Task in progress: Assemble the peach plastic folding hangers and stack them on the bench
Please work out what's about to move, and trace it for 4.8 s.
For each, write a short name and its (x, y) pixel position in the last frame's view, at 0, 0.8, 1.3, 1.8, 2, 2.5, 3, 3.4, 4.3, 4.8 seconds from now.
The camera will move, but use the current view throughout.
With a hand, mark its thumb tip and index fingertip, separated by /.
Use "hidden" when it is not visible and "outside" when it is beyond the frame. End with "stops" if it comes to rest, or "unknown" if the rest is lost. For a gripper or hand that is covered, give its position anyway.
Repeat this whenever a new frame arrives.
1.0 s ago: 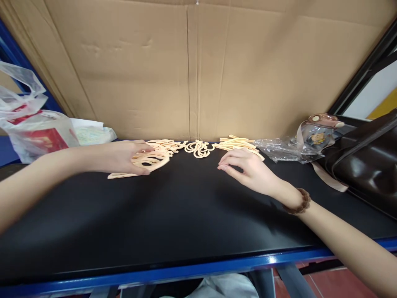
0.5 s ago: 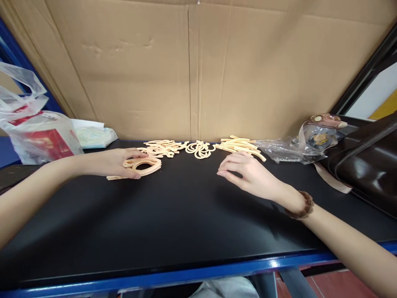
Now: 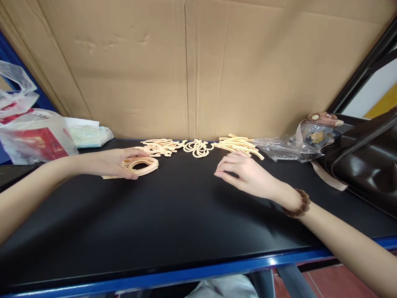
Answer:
notched peach hanger end piece: hidden hidden hidden hidden hidden hidden (165, 135) (207, 193) stops
notched peach hanger end piece: hidden hidden hidden hidden hidden hidden (160, 140) (205, 199) stops
left hand: (143, 172)/(152, 157) (158, 143)/(158, 139) (163, 149)/(164, 149) (157, 147)/(162, 147) (156, 145)/(161, 145) (159, 148)/(156, 146) (171, 144)/(165, 143) (197, 200)/(203, 198) (193, 147)/(193, 150) (189, 149)/(195, 148)
right hand: (219, 174)/(217, 179) (219, 187)/(213, 181) (219, 187)/(213, 181) (219, 187)/(214, 181) (219, 187)/(213, 182) (219, 187)/(213, 181) (219, 184)/(214, 179) (235, 157)/(235, 160) (239, 152)/(239, 154) (245, 140)/(240, 134)

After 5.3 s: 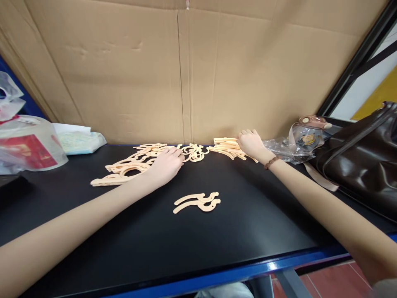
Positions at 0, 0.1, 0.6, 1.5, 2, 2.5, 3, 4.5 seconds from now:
peach hanger hook: (184, 155) (186, 155) (195, 182) (209, 196) (209, 205) stops
curved peach hanger arm: hidden hidden hidden (239, 151) (206, 176) (200, 179) (200, 175) (203, 175)
curved peach hanger arm: hidden hidden hidden (239, 148) (205, 171) stops
left hand: (181, 162)/(181, 163) (181, 161)/(180, 164) (191, 181)/(189, 185) (206, 197)/(208, 201) (193, 174)/(196, 167) (187, 171)/(189, 173) (184, 168)/(186, 172) (190, 178)/(194, 174)
right hand: (239, 140)/(240, 141) (241, 141)/(242, 144) (249, 151)/(250, 153) (248, 154)/(250, 155) (218, 174)/(216, 174) (216, 176)/(217, 175) (218, 174)/(218, 176) (217, 176)/(223, 175)

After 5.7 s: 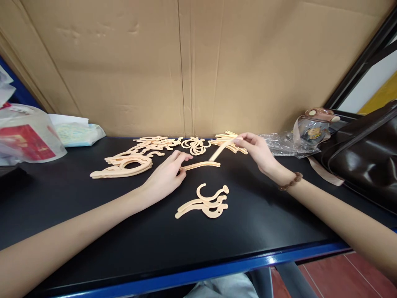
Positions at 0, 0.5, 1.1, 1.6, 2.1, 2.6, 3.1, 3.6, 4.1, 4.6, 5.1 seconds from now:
notched peach hanger end piece: (202, 201) (202, 201) (202, 201) (202, 201) (202, 201) (202, 201) (202, 201) (202, 201) (202, 201) (202, 201) (203, 190)
peach hanger hook: (210, 198) (210, 198) (210, 198) (210, 198) (211, 179) (223, 158) (219, 164) (215, 168) (214, 171) (218, 161) (204, 149)
curved peach hanger arm: (223, 147) (234, 159) (212, 169) (196, 169) (184, 172) (181, 178) (185, 181) (184, 181) (184, 183) (181, 176) (173, 172)
left hand: (183, 169)/(192, 161) (215, 194)/(218, 190) (210, 182)/(209, 167) (198, 176)/(203, 167) (195, 168)/(191, 171) (202, 182)/(189, 187) (213, 185)/(194, 189) (213, 188)/(195, 192) (209, 191)/(192, 196) (206, 176)/(199, 175) (196, 166)/(195, 166)
right hand: (234, 141)/(237, 144) (227, 145)/(222, 153) (225, 154)/(210, 158) (219, 187)/(213, 181) (220, 180)/(219, 183) (217, 170)/(223, 165) (214, 175)/(219, 169) (211, 182)/(215, 175) (208, 185)/(212, 178) (213, 168)/(216, 166) (218, 193)/(214, 191)

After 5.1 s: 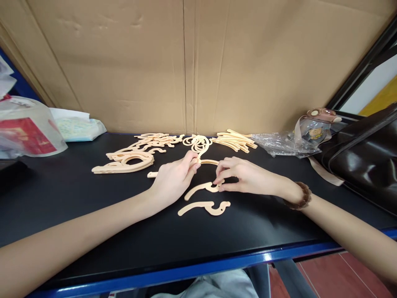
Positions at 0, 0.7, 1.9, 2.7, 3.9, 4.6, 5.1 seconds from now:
peach hanger hook: (205, 147) (206, 147) (205, 147) (211, 153) (209, 156) (218, 157) (219, 160)
curved peach hanger arm: (175, 169) (176, 170) (174, 171) (190, 180) (190, 182) (191, 182) (186, 181)
curved peach hanger arm: (206, 161) (206, 161) (230, 153) (227, 177) (226, 182) stops
left hand: (198, 163)/(197, 163) (199, 165)/(197, 164) (198, 165)/(195, 163) (210, 169)/(213, 175) (209, 176)/(213, 180) (211, 171)/(211, 182) (212, 176)/(210, 187)
right hand: (219, 190)/(215, 188) (222, 175)/(219, 181) (236, 144)/(233, 149) (214, 174)/(215, 182) (213, 185)/(208, 188) (213, 185)/(208, 185) (214, 188)/(208, 185)

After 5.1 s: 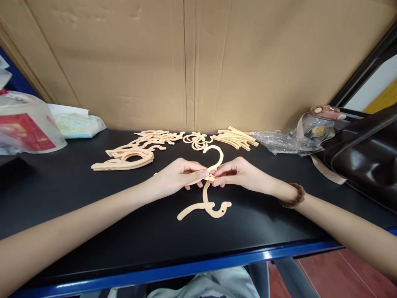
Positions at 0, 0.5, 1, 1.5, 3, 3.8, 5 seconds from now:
notched peach hanger end piece: (207, 185) (207, 185) (207, 185) (207, 185) (207, 185) (207, 185) (190, 168)
peach hanger hook: (220, 157) (222, 158) (222, 158) (220, 156) (222, 159) (218, 140) (232, 139)
curved peach hanger arm: (186, 178) (184, 177) (185, 177) (182, 177) (183, 177) (200, 170) (214, 161)
curved peach hanger arm: (228, 178) (229, 179) (229, 179) (230, 182) (229, 180) (228, 171) (246, 153)
left hand: (213, 173)/(211, 184) (213, 175)/(212, 186) (213, 173)/(215, 182) (212, 171)/(213, 181) (211, 176)/(213, 183) (206, 173)/(213, 158) (172, 170)/(193, 160)
right hand: (214, 186)/(208, 182) (215, 187)/(210, 185) (215, 185)/(210, 184) (213, 184)/(209, 184) (210, 186)/(213, 189) (215, 162)/(224, 176) (231, 158)/(238, 161)

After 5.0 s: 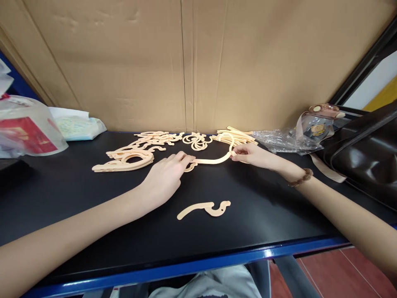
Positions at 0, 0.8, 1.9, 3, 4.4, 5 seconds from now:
notched peach hanger end piece: (189, 168) (179, 161) (176, 168) (185, 177) stops
peach hanger hook: (231, 139) (225, 150) (223, 148) (228, 142) (231, 147) (228, 149)
curved peach hanger arm: (213, 161) (215, 169) (216, 169) (215, 169) (218, 172) (217, 173)
curved peach hanger arm: (244, 153) (242, 161) (250, 160) (249, 159) (241, 150) (238, 150)
left hand: (171, 171)/(193, 160) (197, 174)/(208, 173) (192, 166)/(190, 176) (209, 179)/(192, 183) (206, 177)/(193, 184) (205, 179)/(193, 183)
right hand: (230, 158)/(237, 160) (229, 160)/(231, 158) (214, 173)/(210, 174) (213, 175)/(212, 175) stops

